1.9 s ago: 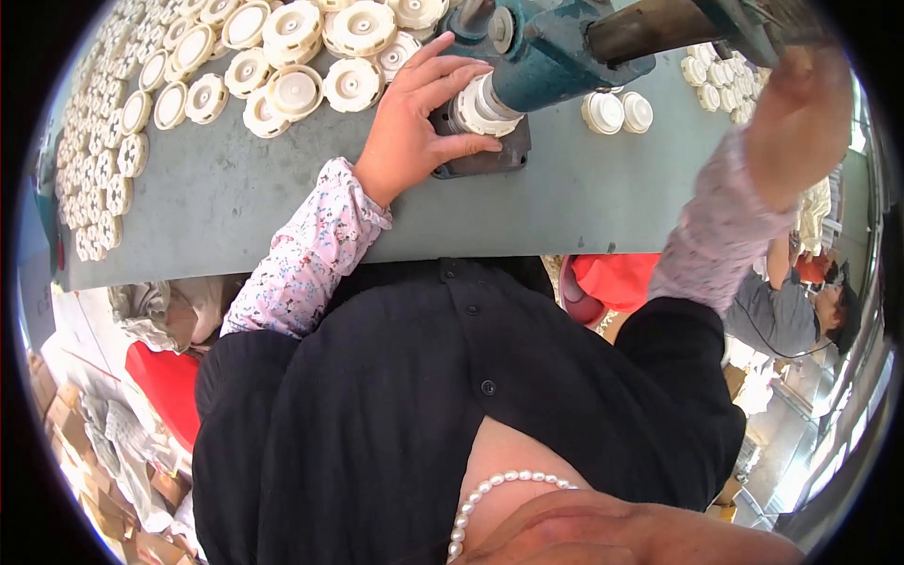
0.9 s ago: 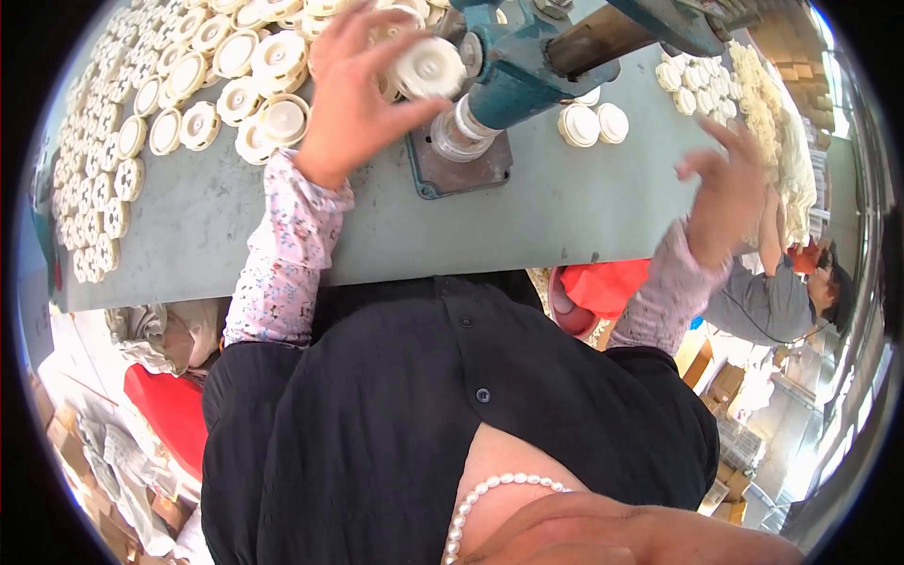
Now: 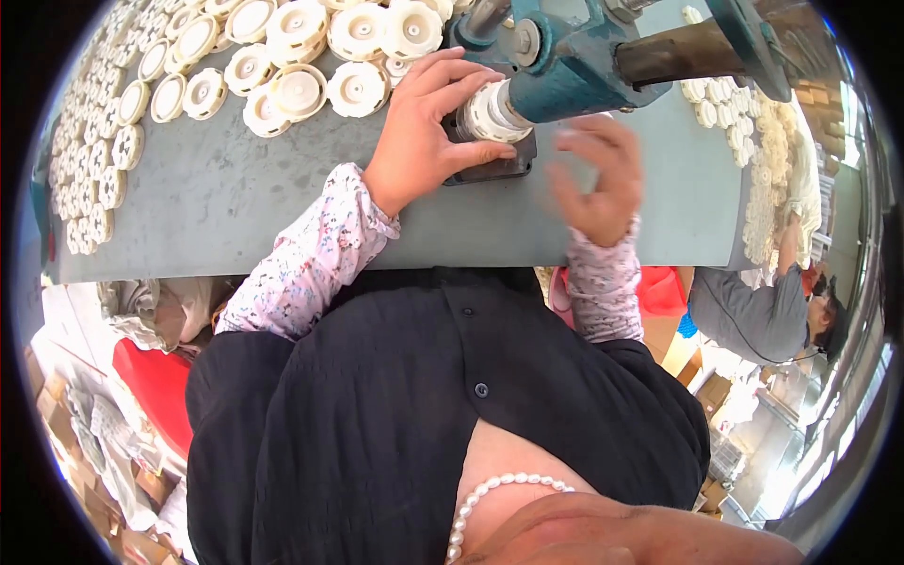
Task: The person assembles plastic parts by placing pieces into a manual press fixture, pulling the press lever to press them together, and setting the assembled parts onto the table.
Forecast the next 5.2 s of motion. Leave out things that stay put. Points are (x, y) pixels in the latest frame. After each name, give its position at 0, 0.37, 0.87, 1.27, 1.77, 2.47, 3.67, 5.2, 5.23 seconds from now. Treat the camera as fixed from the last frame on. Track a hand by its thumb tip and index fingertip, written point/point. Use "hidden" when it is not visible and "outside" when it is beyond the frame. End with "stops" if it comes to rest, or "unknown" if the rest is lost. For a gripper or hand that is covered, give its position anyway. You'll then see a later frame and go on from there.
metal press lever with red knob: hidden hidden (742, 133) (614, 163) (634, 185) (668, 195) (622, 176) hidden hidden
round white plastic part: (599, 125) (599, 125) (599, 125) (599, 125) (599, 125) (599, 125) (599, 125) (559, 140) (544, 137)
left hand: (504, 151)/(500, 80) (499, 145)/(508, 76) (479, 142)/(497, 76) (492, 142)/(498, 65) (490, 156)/(511, 83) (510, 143)/(499, 69) (500, 149)/(491, 79) (482, 135)/(462, 64) (483, 139)/(460, 64)

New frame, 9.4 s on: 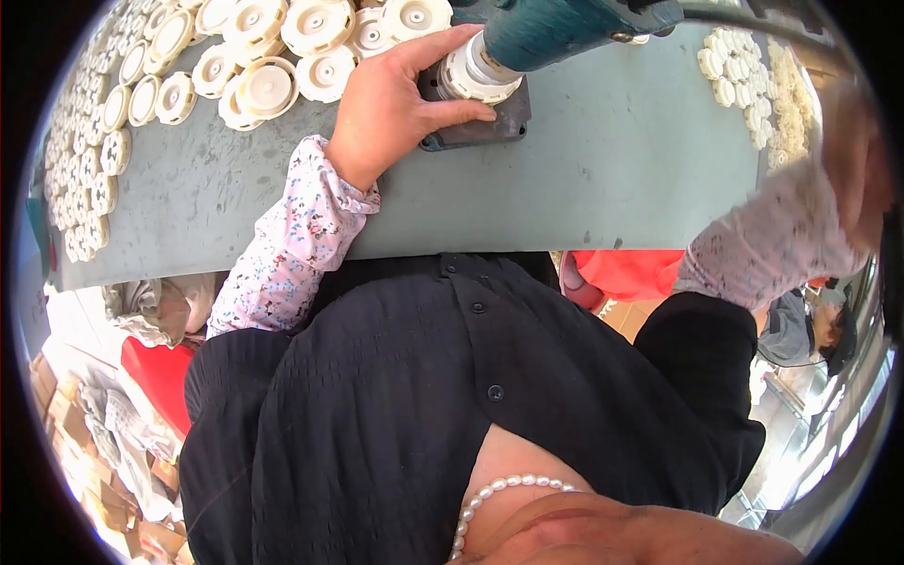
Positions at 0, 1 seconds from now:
round white plastic part: (480, 73) outside
left hand: (482, 112)/(474, 37) (415, 18)/outside

